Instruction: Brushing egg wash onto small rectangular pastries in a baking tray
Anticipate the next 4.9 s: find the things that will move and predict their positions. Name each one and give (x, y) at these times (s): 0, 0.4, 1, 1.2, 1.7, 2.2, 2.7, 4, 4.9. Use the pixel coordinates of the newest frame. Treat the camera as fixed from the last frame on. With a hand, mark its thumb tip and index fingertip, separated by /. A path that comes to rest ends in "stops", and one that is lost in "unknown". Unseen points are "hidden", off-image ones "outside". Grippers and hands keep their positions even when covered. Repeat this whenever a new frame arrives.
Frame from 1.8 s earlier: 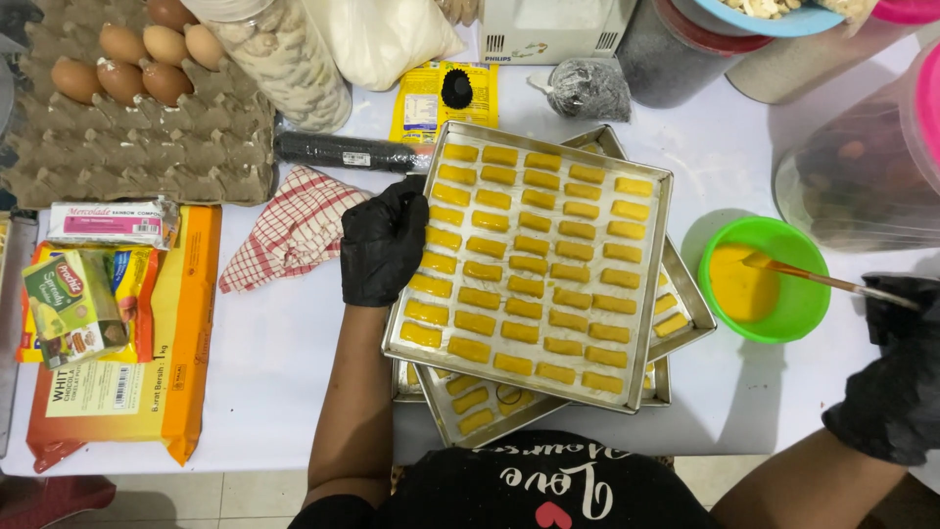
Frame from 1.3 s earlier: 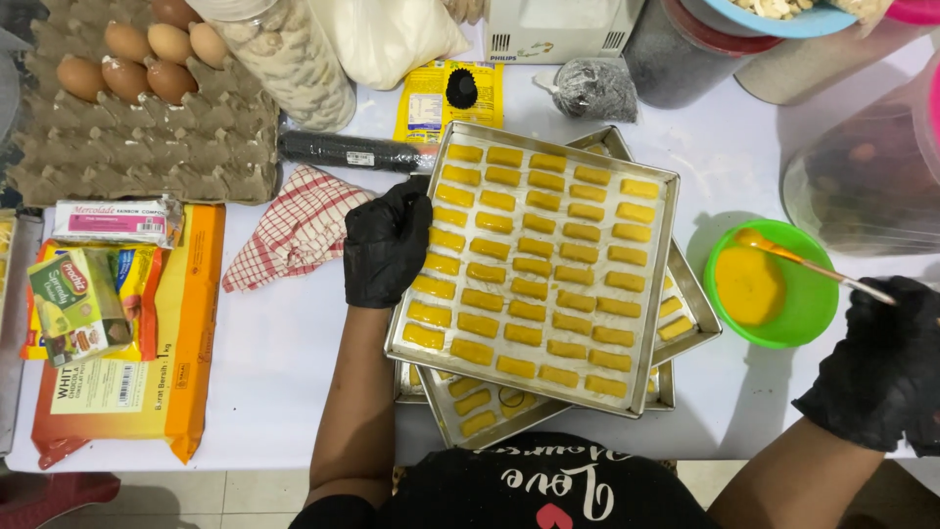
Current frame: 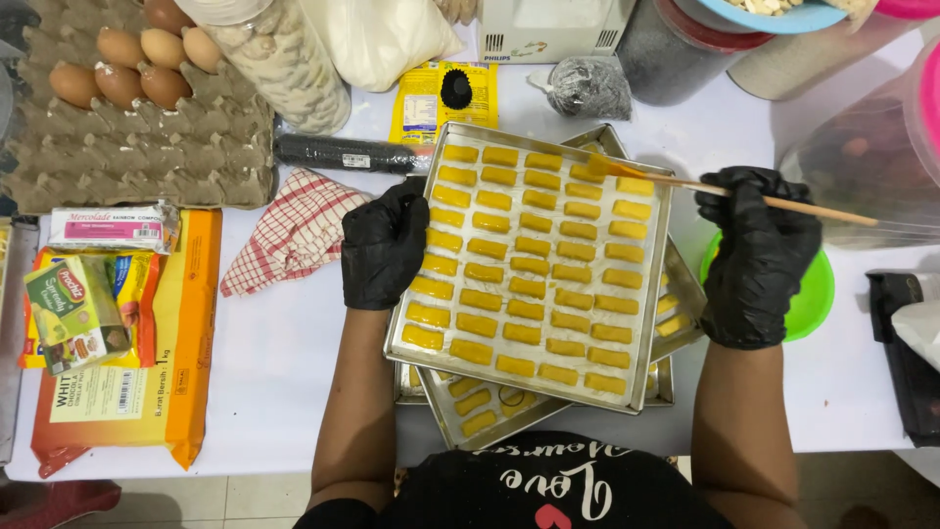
long wooden-handled pastry brush: (730, 193) (699, 196) (695, 200) (733, 211) (704, 217) (704, 216) (689, 212) (841, 273) (839, 284)
right hand: (740, 181)/(736, 183) (697, 207)/(704, 193) (695, 205)/(707, 197) (728, 219)/(744, 211) (711, 229)/(719, 217) (707, 224)/(717, 216) (693, 218)/(703, 209) (859, 266)/(867, 263) (867, 277)/(856, 278)

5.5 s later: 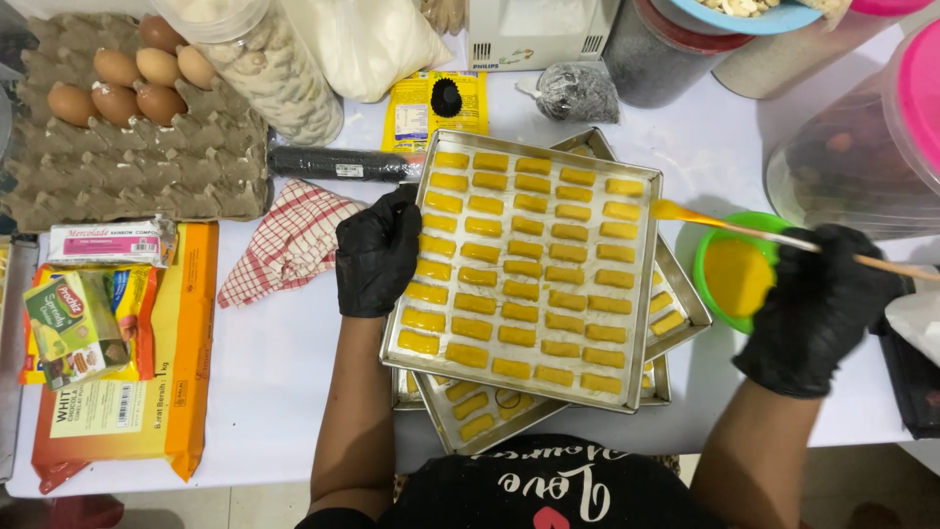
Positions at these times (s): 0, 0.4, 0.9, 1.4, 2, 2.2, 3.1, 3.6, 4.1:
long wooden-handled pastry brush: (805, 245) (688, 218) (707, 217) (692, 223) (684, 221) (719, 230) (691, 245) (728, 245) (716, 245)
right hand: (833, 238)/(822, 239) (705, 208)/(698, 209) (720, 220)/(725, 209) (698, 239)/(705, 222) (690, 230)/(702, 219) (721, 235)/(732, 226) (694, 253)/(708, 240) (740, 238)/(751, 241) (728, 237)/(738, 242)

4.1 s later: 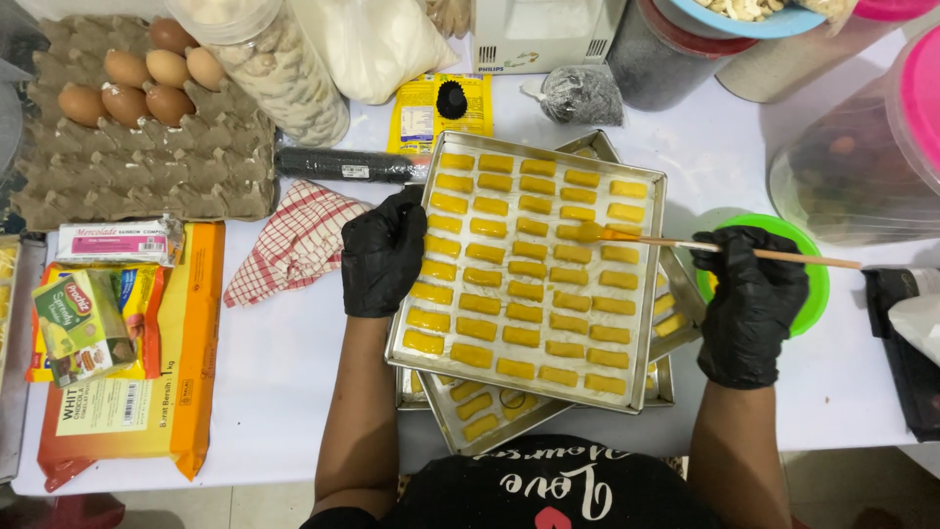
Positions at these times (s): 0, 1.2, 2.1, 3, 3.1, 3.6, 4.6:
long wooden-handled pastry brush: (718, 248) (852, 287) (852, 285) (727, 247) (725, 246) (732, 258) (726, 265)
right hand: (730, 240)/(740, 245) (847, 271)/(847, 275) (892, 284)/(870, 281) (741, 234)/(742, 243) (737, 234)/(737, 242) (743, 245)/(744, 256) (735, 249)/(733, 254)

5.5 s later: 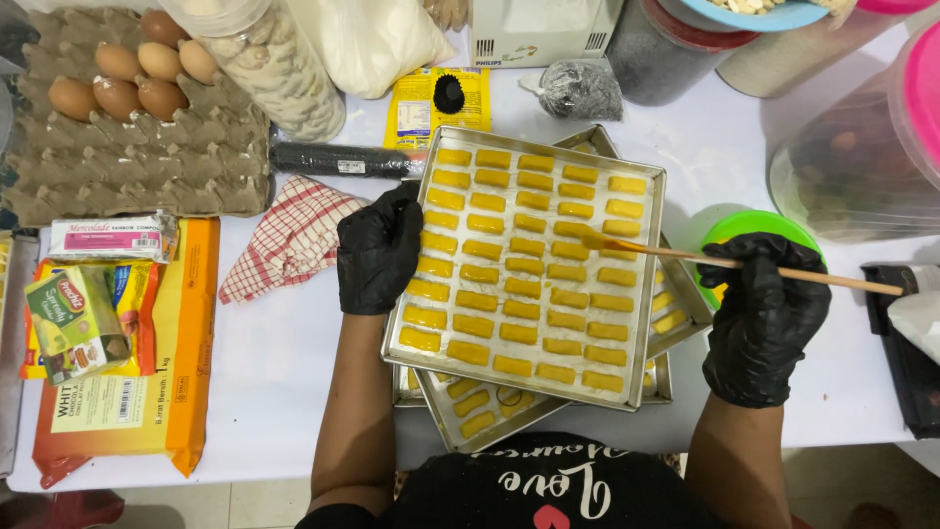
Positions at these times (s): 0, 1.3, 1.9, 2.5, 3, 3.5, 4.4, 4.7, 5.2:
long wooden-handled pastry brush: (740, 266) (726, 277) (723, 279) (707, 286) (689, 291) (685, 292) (839, 289) (821, 291) (845, 303)
right hand: (754, 258)/(760, 255) (723, 273)/(735, 269) (720, 280)/(722, 271) (710, 282)/(718, 277) (693, 287)/(692, 281) (686, 288)/(701, 279) (869, 297)/(854, 298) (806, 284)/(810, 276) (851, 290)/(850, 279)

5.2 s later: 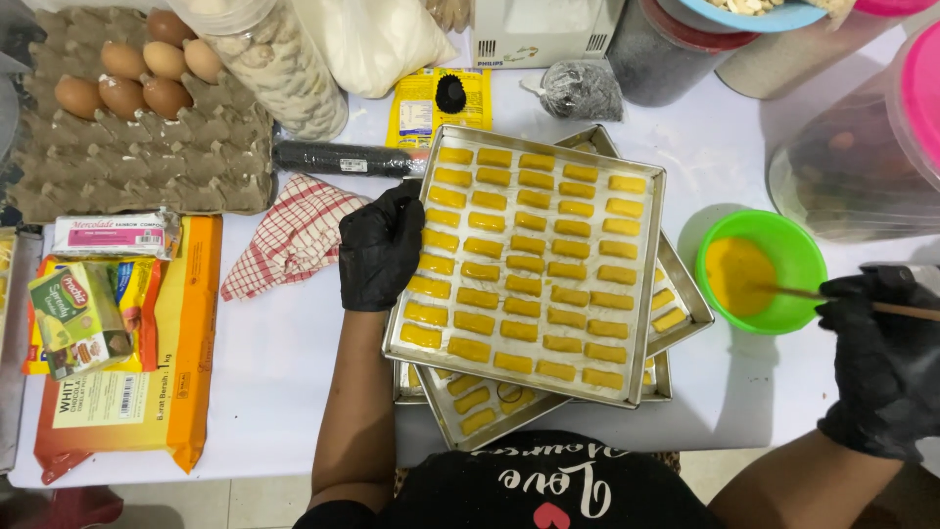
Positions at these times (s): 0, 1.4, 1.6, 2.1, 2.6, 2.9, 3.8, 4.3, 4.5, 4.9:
long wooden-handled pastry brush: (846, 303) (699, 287) (718, 288) (736, 293) (716, 308) (743, 312) (697, 307) (730, 309) (748, 311) (737, 309)
right hand: (852, 289)/(851, 278) (708, 289)/(697, 282) (718, 294)/(712, 282) (729, 303)/(727, 286) (714, 317)/(711, 308) (735, 323)/(734, 311) (702, 334)/(691, 307) (731, 340)/(718, 315) (746, 350)/(732, 319) (731, 344)/(719, 315)

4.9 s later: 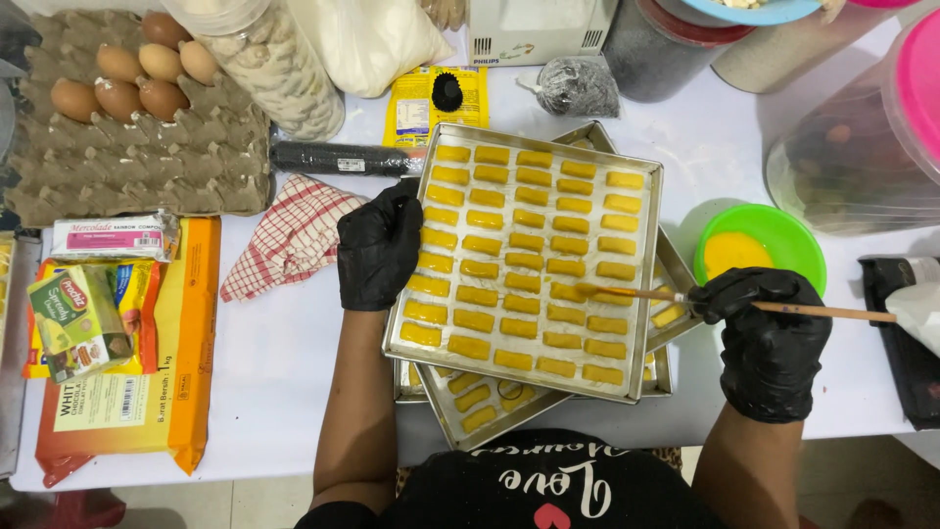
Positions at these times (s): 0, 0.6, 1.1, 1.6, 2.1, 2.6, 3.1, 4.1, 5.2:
long wooden-handled pastry brush: (734, 304) (743, 304) (765, 309) (841, 277) (834, 290) (830, 285) (768, 316) (700, 325) (707, 349)
right hand: (730, 339)/(717, 310) (735, 339)/(724, 312) (759, 345)/(742, 317) (828, 277)/(827, 270) (824, 283)/(832, 275) (849, 291)/(844, 289) (808, 317)/(795, 310) (706, 325)/(686, 318) (714, 365)/(695, 356)

